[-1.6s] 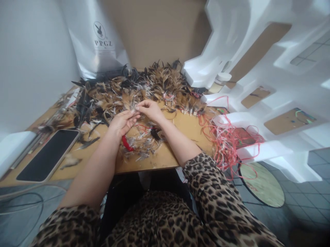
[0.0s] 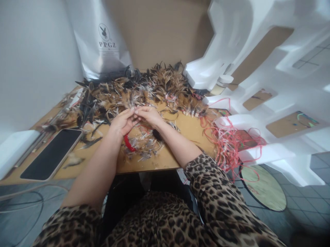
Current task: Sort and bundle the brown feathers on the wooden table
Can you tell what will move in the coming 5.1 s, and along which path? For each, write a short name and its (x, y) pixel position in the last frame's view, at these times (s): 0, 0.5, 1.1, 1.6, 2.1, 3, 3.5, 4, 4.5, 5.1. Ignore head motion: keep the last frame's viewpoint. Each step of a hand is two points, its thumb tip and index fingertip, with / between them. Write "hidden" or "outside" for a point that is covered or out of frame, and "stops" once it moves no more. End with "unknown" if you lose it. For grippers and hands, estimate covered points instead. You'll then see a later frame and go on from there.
bunch of brown feathers: (130, 102) (133, 103) (139, 106) (141, 105) (123, 99) (114, 98) (111, 96) (116, 96) stops
brown feather with white down: hidden hidden hidden hidden hidden hidden hidden (144, 86) (138, 90) (135, 96)
left hand: (135, 109)/(136, 109) (137, 111)/(137, 110) (142, 117)/(142, 118) (143, 117)/(143, 119) (127, 107)/(128, 107) (121, 104)/(121, 104) (120, 103)/(120, 103) (124, 105)/(124, 105) stops
right hand: (134, 112)/(135, 115) (137, 114)/(140, 114) (138, 111)/(147, 116) (138, 112)/(147, 116) (144, 110)/(144, 112) (156, 100)/(155, 99) (131, 103)/(129, 104) (142, 91)/(145, 94) (142, 99)/(144, 101) (142, 103)/(143, 105)

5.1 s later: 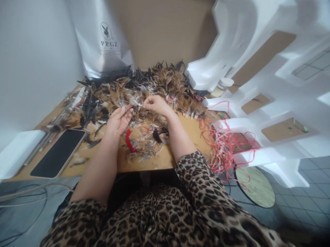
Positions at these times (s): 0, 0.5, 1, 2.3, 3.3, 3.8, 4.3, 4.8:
bunch of brown feathers: (119, 100) (121, 102) (125, 102) (130, 104) (129, 99) (128, 101) (126, 100) (125, 100)
left hand: (127, 108)/(126, 108) (128, 109)/(127, 109) (131, 110)/(130, 111) (136, 114)/(134, 116) (134, 111)/(132, 114) (135, 111)/(133, 113) (134, 111)/(132, 112) (133, 110)/(131, 111)
right hand: (143, 106)/(145, 108) (144, 107)/(145, 109) (139, 106)/(141, 110) (141, 110)/(139, 112) (139, 109)/(140, 111) (138, 110)/(138, 112) (136, 110)/(136, 111) (139, 107)/(139, 108)

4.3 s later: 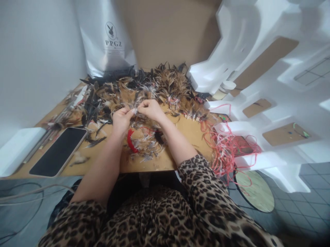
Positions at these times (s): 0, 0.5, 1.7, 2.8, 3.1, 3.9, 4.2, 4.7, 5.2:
right hand: (139, 110)/(139, 111) (142, 107)/(141, 108) (142, 111)/(140, 112) (142, 103)/(144, 104) (139, 107)/(142, 109) (138, 109)/(138, 109) stops

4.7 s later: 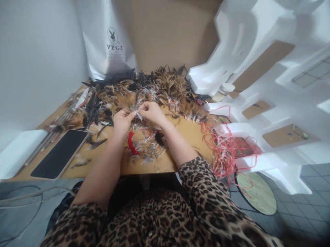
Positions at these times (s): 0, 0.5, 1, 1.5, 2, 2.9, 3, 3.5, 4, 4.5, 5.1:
bunch of brown feathers: (128, 103) (126, 103) (126, 103) (127, 103) (133, 103) (136, 106) (136, 106) (134, 105) (138, 107) stops
left hand: (137, 112)/(133, 114) (134, 111)/(131, 112) (135, 111)/(131, 111) (135, 112)/(131, 114) (138, 113)/(135, 115) (143, 117)/(139, 117) (143, 117)/(140, 117) (142, 116)/(139, 116) (144, 119)/(143, 118) stops
right hand: (140, 112)/(140, 112) (139, 112)/(139, 112) (139, 110)/(141, 112) (146, 106)/(148, 107) (141, 117)/(142, 117) (141, 120)/(143, 115) (141, 121)/(143, 116) (143, 125)/(146, 124) (144, 116)/(145, 116) (142, 116)/(142, 115) (141, 114)/(142, 114)

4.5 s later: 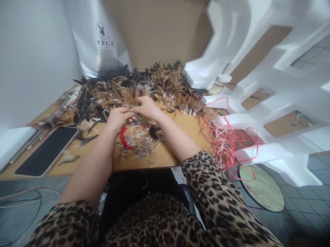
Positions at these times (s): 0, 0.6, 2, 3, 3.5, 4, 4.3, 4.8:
bunch of brown feathers: (133, 97) (130, 99) (121, 97) (120, 97) (126, 100) (129, 100) (129, 101) (116, 97)
left hand: (134, 114)/(135, 113) (134, 112)/(134, 113) (130, 108)/(130, 109) (127, 106)/(128, 107) (132, 110)/(133, 111) (133, 112)/(134, 113) (135, 112)/(135, 114) (123, 104)/(124, 105)
right hand: (133, 109)/(133, 109) (131, 107)/(133, 107) (140, 118)/(140, 118) (143, 117)/(144, 118) (134, 108)/(138, 108) (134, 108)/(137, 108) (134, 107)/(137, 108) (139, 115)/(140, 116)

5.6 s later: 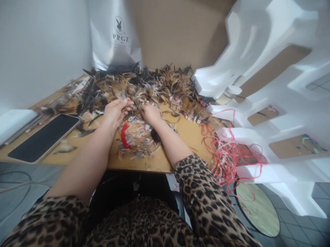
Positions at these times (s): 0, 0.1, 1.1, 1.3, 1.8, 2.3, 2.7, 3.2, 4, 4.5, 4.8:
bunch of brown feathers: (121, 92) (121, 92) (113, 89) (113, 90) (115, 90) (116, 90) (119, 90) (118, 90) (117, 90) (120, 91) (122, 91)
small grey-brown feather: hidden hidden hidden hidden hidden hidden hidden (151, 93) (154, 90) (151, 118) (150, 111)
right hand: (143, 110)/(141, 110) (145, 106)/(144, 107) (139, 113)/(141, 104) (153, 97)/(152, 98) (154, 95)/(157, 90) (161, 103)/(159, 104) (159, 108)/(156, 107) (155, 91)/(156, 93) (159, 88)/(161, 92) (155, 119)/(156, 119) (156, 112)/(155, 112)

